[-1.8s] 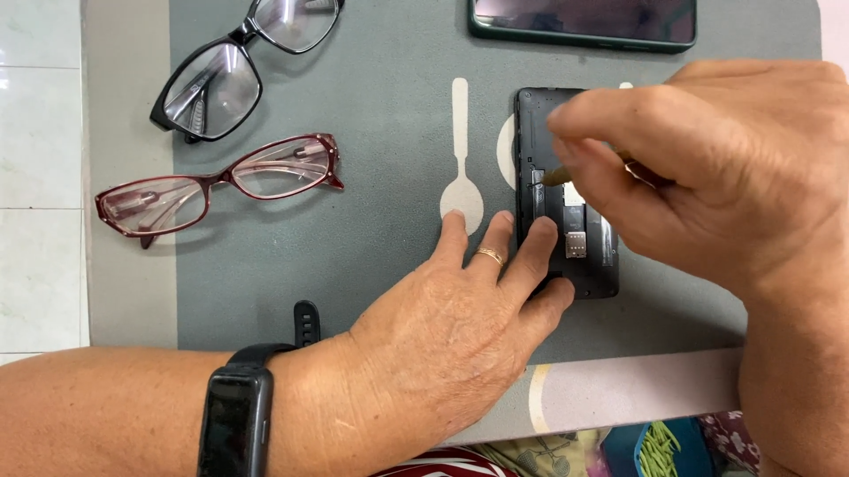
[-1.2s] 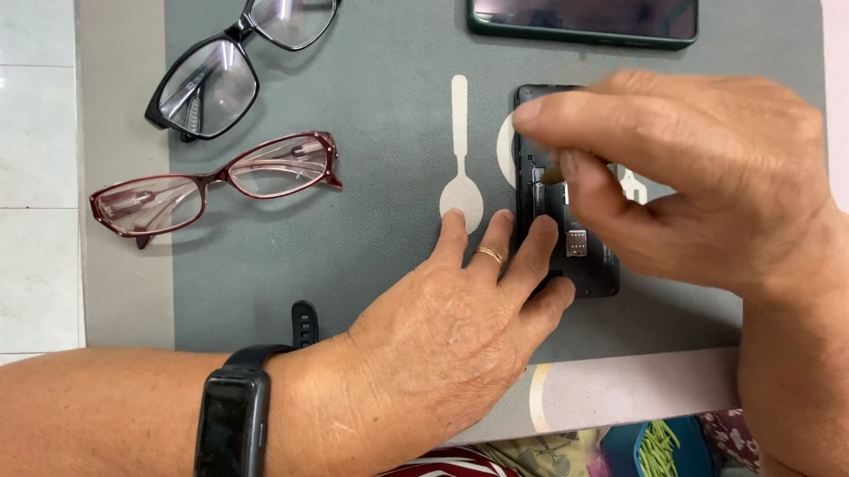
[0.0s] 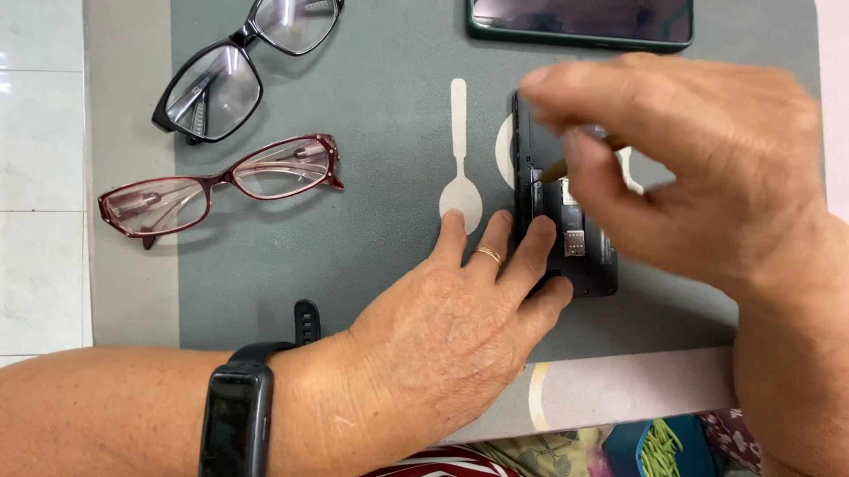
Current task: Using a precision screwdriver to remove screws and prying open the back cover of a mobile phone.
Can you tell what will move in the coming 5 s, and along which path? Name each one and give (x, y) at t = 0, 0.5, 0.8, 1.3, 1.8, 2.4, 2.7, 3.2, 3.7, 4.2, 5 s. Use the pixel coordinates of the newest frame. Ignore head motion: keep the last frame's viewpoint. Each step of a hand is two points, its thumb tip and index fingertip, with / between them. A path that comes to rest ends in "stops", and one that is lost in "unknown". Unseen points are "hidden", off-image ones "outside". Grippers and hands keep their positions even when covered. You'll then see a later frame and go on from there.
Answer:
brass precision screwdriver: (597, 151) (598, 157) (605, 154) (616, 153) (635, 161) (615, 165) (607, 172) (609, 176) (610, 178) (602, 165) (600, 171)
left hand: (515, 344)/(563, 274) (513, 345)/(560, 275) (516, 362)/(560, 277) (516, 370)/(561, 283) (514, 373)/(567, 284) (516, 370)/(559, 282) (511, 371)/(563, 280) (513, 373)/(564, 278) (515, 368)/(559, 279) (511, 355)/(559, 280) (534, 366)/(558, 296)
right hand: (606, 111)/(537, 93) (582, 162)/(532, 131) (603, 146)/(534, 128) (585, 130)/(550, 109) (576, 121)/(567, 125) (639, 140)/(545, 126) (632, 144)/(541, 141) (639, 145)/(541, 137) (608, 121)/(550, 125) (634, 119)/(564, 123) (630, 147)/(546, 134)

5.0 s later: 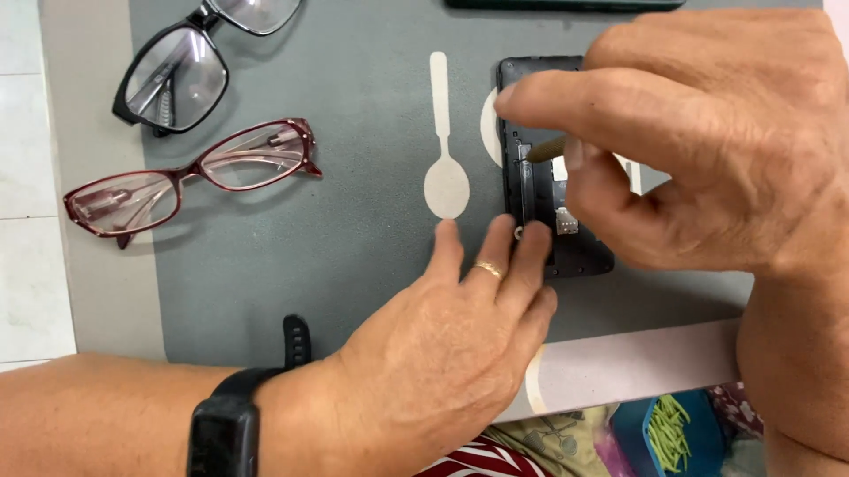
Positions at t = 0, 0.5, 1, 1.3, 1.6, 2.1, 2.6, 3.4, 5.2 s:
brass precision screwdriver: (578, 144) (583, 132) (598, 123) (598, 122) (598, 121) (590, 120) (583, 119) (576, 133) hidden
left hand: (522, 353)/(546, 280) (494, 289)/(430, 280) (522, 281)/(437, 243) (534, 289)/(469, 237) (543, 294)/(478, 249) (521, 326)/(538, 228) (507, 320)/(537, 244) (531, 351)/(544, 264) (511, 338)/(544, 275)
right hand: (610, 116)/(518, 107) (569, 101)/(524, 93) (563, 91)/(524, 83) (610, 127)/(528, 96) (585, 98)/(517, 70) unknown

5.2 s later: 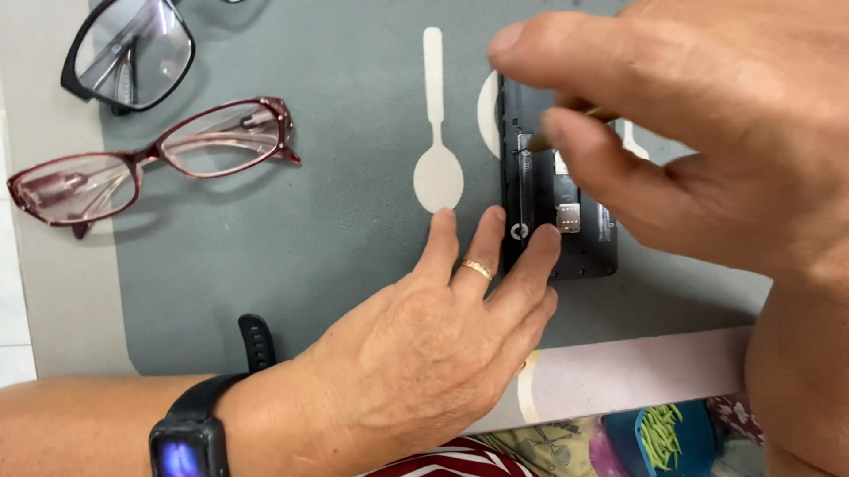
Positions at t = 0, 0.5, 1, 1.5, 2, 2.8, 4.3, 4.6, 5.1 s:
brass precision screwdriver: hidden hidden (566, 131) (611, 132) (598, 142) (600, 149) hidden hidden hidden
left hand: (517, 356)/(554, 287) (522, 350)/(551, 286) (533, 363)/(555, 293) (540, 373)/(549, 300) (520, 372)/(553, 298) (517, 378)/(553, 299) (526, 378)/(547, 306) stops

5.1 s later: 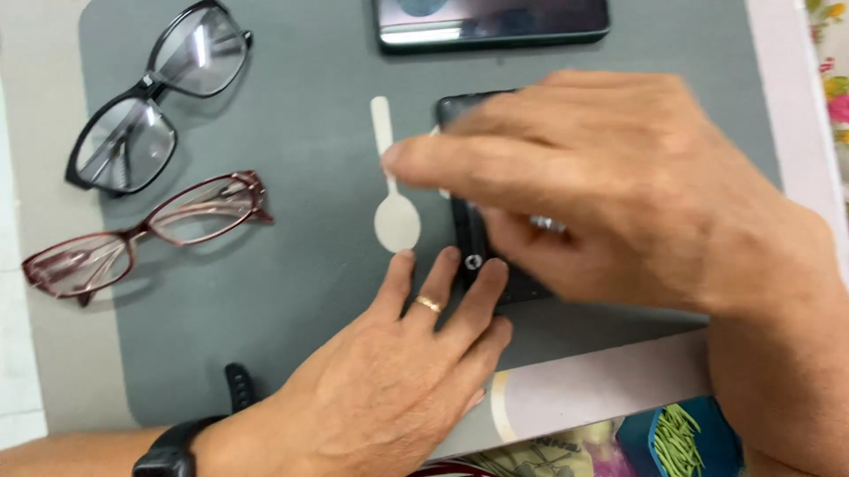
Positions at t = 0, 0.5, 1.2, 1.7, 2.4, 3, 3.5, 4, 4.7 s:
brass precision screwdriver: hidden hidden (489, 159) (485, 162) (498, 162) (508, 154) (497, 171) (498, 169) (502, 162)
left hand: (486, 388)/(497, 319) (469, 384)/(502, 320) stops
right hand: (487, 164)/(409, 166) (468, 149)/(417, 149) (498, 148)/(429, 122) (472, 127)/(432, 127) (513, 154)/(437, 141) (477, 139)/(435, 129) (481, 141)/(429, 135) (481, 161)/(421, 123) (497, 151)/(426, 111)

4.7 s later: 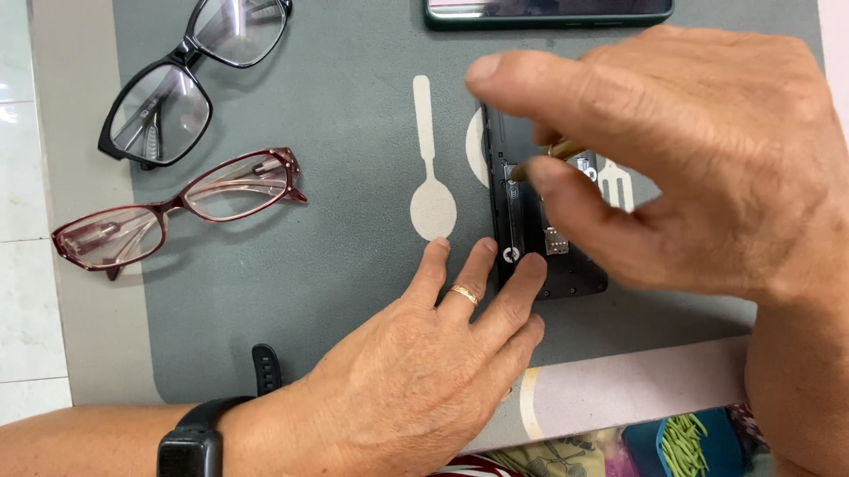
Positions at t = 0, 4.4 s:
left hand: (499, 380)/(532, 315) (541, 277)/(548, 91)
right hand: (558, 138)/(488, 89) (814, 162)/(825, 157)

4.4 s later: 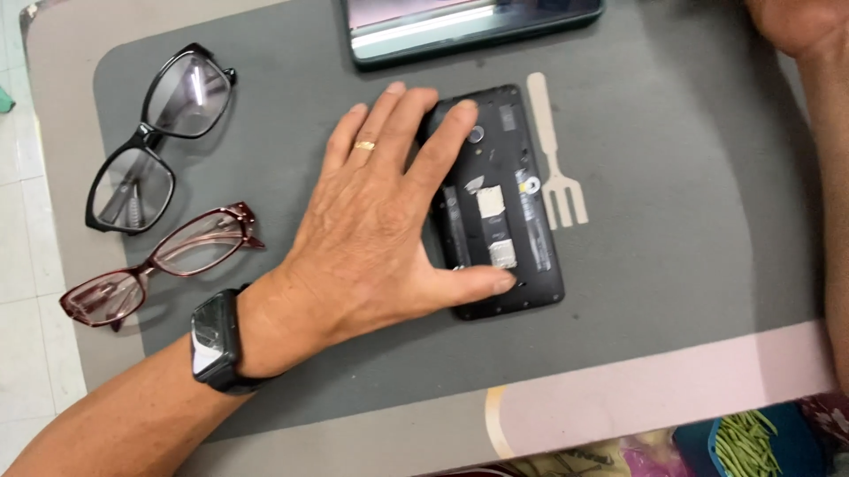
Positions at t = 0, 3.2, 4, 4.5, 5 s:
left hand: (500, 289)/(467, 115) (468, 294)/(457, 168) (480, 300)/(484, 188) (477, 296)/(487, 181) (482, 304)/(485, 189)

